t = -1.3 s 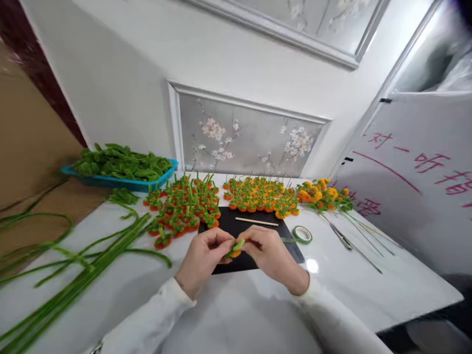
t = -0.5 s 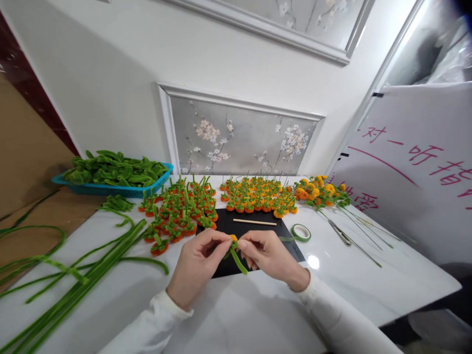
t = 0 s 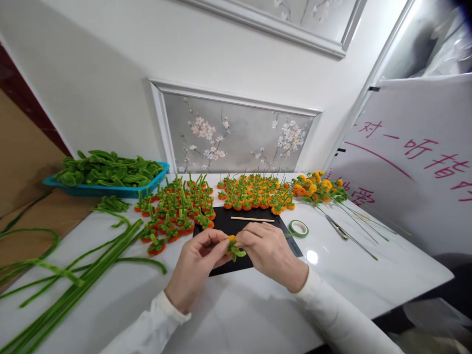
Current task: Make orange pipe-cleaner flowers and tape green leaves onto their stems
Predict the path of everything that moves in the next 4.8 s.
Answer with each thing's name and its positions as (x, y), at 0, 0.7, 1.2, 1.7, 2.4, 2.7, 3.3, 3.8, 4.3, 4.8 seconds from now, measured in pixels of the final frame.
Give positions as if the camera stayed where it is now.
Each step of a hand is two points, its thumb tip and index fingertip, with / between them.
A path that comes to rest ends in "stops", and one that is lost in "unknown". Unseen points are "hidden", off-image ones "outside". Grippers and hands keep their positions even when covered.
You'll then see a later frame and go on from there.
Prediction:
orange pipe-cleaner flower with green stem: (233, 246) (229, 243) (230, 244) (230, 241) (235, 228) (239, 221) (242, 207) (234, 213) (232, 197) (238, 201)
left hand: (231, 240)/(229, 243) (230, 237)/(222, 241) (230, 241)/(230, 243) (231, 239)/(228, 244) (240, 223)/(236, 226) (244, 216)/(240, 220) (240, 206)/(239, 209) (241, 210)/(238, 212) (230, 196)/(230, 198) (236, 201)/(235, 203)
right hand: (243, 240)/(238, 245) (239, 246)/(239, 241) (234, 253)/(234, 255) (232, 237)/(237, 244) (243, 223)/(239, 231) (246, 218)/(242, 220) (248, 206)/(245, 208) (233, 209)/(239, 215) (241, 194)/(238, 200) (243, 202)/(240, 205)

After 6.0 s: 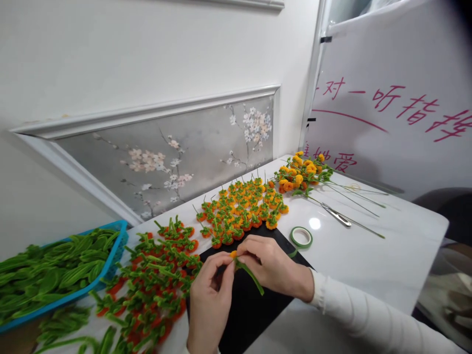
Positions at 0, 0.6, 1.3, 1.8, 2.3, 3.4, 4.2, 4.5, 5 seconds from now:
orange pipe-cleaner flower with green stem: (235, 258) (234, 259) (235, 258) (234, 258) (235, 261) (235, 266) (234, 267) (231, 265) (224, 257)
left hand: (232, 266)/(234, 263) (231, 260)/(231, 262) (238, 267)/(232, 253) (235, 272)/(234, 267) (235, 271)/(234, 272) (233, 270)/(237, 252) (234, 267)/(233, 257) (226, 264)/(227, 258) (223, 264)/(220, 247)
right hand: (242, 256)/(238, 263) (242, 252)/(239, 256) (241, 258)/(237, 262) (242, 261)/(238, 267) (239, 266)/(237, 271) (245, 261)/(239, 264) (246, 252)/(235, 253) (245, 258)/(229, 259) (239, 304)/(237, 259)

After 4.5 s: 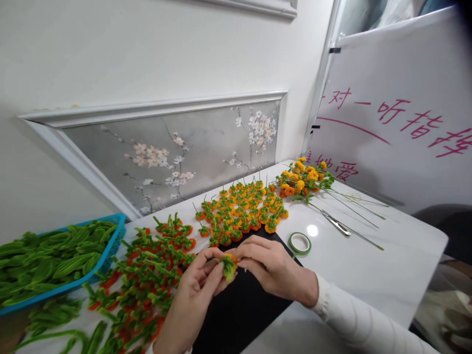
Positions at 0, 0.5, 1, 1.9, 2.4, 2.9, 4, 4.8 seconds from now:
orange pipe-cleaner flower with green stem: (229, 265) (223, 257) (226, 257) (210, 258) (214, 254) (216, 259) (208, 292) (225, 274)
left hand: (225, 264)/(226, 258) (222, 265)/(220, 247) (221, 265)/(218, 241) (225, 265)/(226, 271) (226, 261)/(227, 269) (231, 264)/(232, 270) (216, 288)/(212, 272) (228, 277)/(225, 257)
right hand: (244, 260)/(228, 260) (236, 306)/(236, 260) (226, 281)/(234, 290) (238, 263)/(238, 268) (238, 258)/(231, 264) (227, 277)/(231, 289) (235, 291)/(231, 300) (237, 271)/(229, 275)

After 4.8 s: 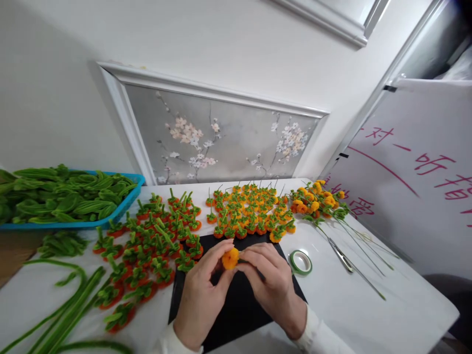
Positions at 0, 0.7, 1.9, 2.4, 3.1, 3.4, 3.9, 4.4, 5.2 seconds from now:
orange pipe-cleaner flower with green stem: (231, 260) (236, 257) (236, 253) (238, 258) (237, 256) (235, 258) (239, 253) (241, 262) (241, 259)
left hand: (231, 264)/(233, 244) (239, 263)/(242, 244) (239, 263)/(237, 243) (233, 266)/(241, 249) (231, 262)/(240, 246) (234, 263)/(237, 247) (232, 263)/(238, 241) (242, 271)/(243, 263) (239, 268)/(244, 255)
right hand: (245, 261)/(237, 261) (247, 254)/(245, 258) (257, 253)/(249, 248) (255, 258)/(242, 255) (245, 263)/(238, 241) (246, 262)/(233, 249) (246, 262)/(243, 239) (243, 273)/(241, 254) (245, 265)/(242, 255)

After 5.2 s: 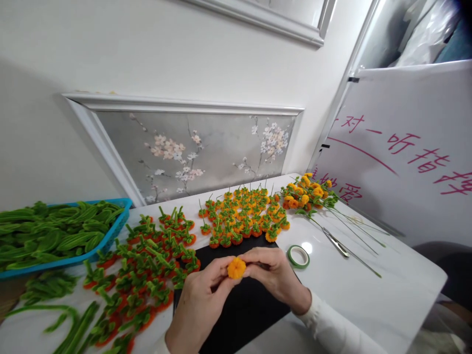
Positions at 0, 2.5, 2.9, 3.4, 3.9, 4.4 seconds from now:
left hand: (236, 278)/(240, 263) (220, 261)/(226, 258) (219, 262)/(228, 258) (232, 272)/(236, 254) (235, 270)/(238, 255) (232, 265)/(233, 253)

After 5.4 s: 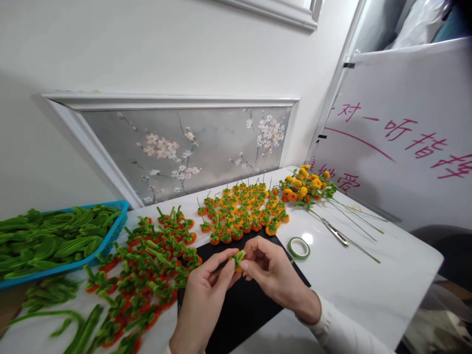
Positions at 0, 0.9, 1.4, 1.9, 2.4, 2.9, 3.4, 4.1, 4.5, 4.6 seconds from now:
right hand: (242, 263)/(246, 263) (246, 260)/(242, 264) (248, 262)/(246, 270) (248, 270)/(238, 258) (243, 271)/(230, 278) (245, 261)/(240, 261) (247, 260)/(243, 266) (249, 259)/(244, 261) (246, 268)/(245, 275) (247, 267)/(245, 274)

